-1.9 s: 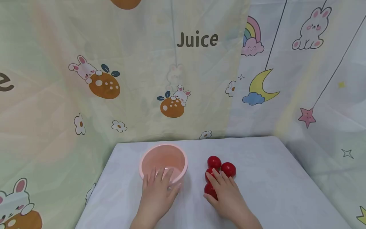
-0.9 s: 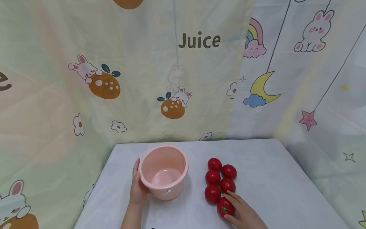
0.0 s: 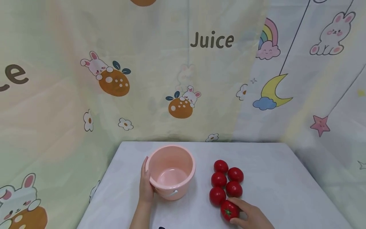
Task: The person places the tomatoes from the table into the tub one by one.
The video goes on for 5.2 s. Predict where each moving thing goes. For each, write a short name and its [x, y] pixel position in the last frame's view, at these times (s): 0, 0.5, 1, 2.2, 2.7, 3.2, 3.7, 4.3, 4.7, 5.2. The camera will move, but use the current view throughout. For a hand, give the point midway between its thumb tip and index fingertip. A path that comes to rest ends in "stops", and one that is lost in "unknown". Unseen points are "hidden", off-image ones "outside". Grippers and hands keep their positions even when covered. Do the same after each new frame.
red tomato: [229, 211] [225, 202] [219, 178] [170, 157] [159, 169] [160, 175] [171, 187] stops
right hand: [230, 212] [227, 203] [224, 176] [171, 154] [161, 165] [161, 174] [162, 174] [162, 166] [170, 159] [201, 158]

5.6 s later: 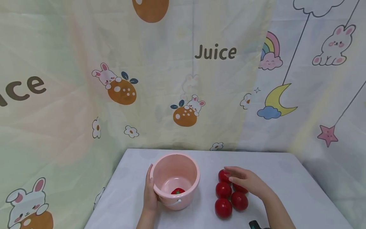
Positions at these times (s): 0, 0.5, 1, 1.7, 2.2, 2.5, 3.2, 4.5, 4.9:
red tomato: [240, 201] [240, 201] [240, 201] [240, 202] [240, 203] [240, 203] [239, 190] [210, 158] [194, 157]
right hand: [229, 176] [242, 191] [245, 200] [245, 204] [244, 204] [245, 205] [244, 190] [215, 157] [198, 155]

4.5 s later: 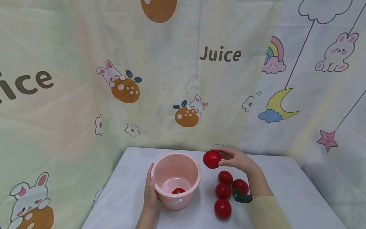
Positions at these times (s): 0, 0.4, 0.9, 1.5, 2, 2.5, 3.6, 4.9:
red tomato: [212, 159] [197, 157] [180, 160] [168, 171] [167, 182] [168, 189] stops
right hand: [217, 158] [200, 155] [182, 157] [168, 169] [164, 180] [165, 180] [174, 164] [240, 180]

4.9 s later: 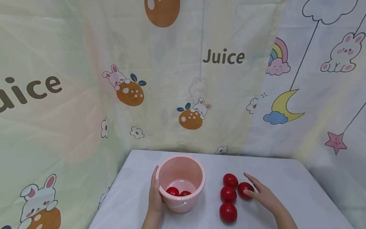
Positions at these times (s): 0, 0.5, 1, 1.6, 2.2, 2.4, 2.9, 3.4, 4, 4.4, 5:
red tomato: [245, 191] [245, 190] [246, 191] [246, 190] [246, 184] [246, 179] [241, 171] [229, 161] [206, 157] [195, 161] [179, 169]
right hand: [245, 183] [248, 187] [248, 189] [249, 189] [250, 182] [250, 177] [246, 171] [234, 161] [209, 155] [197, 158] [179, 166]

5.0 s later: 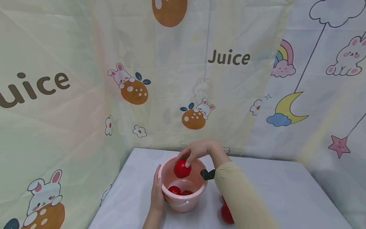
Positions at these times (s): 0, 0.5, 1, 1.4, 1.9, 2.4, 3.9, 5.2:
red tomato: [182, 168] [178, 176] [184, 181] stops
right hand: [182, 165] [178, 173] [176, 175] [180, 171] [197, 162] [223, 161] [236, 179] [237, 175]

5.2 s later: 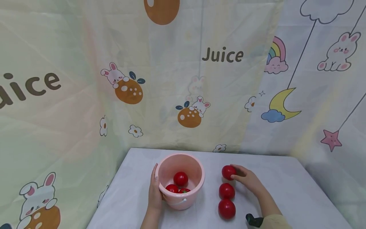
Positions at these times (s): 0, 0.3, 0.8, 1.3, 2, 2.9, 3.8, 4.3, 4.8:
red tomato: [229, 172] [228, 166] [225, 157] [220, 150] [206, 150] [184, 160] [174, 175] [179, 179] [179, 179]
right hand: [233, 171] [232, 165] [230, 157] [224, 149] [209, 148] [185, 157] [173, 172] [173, 170] [177, 164]

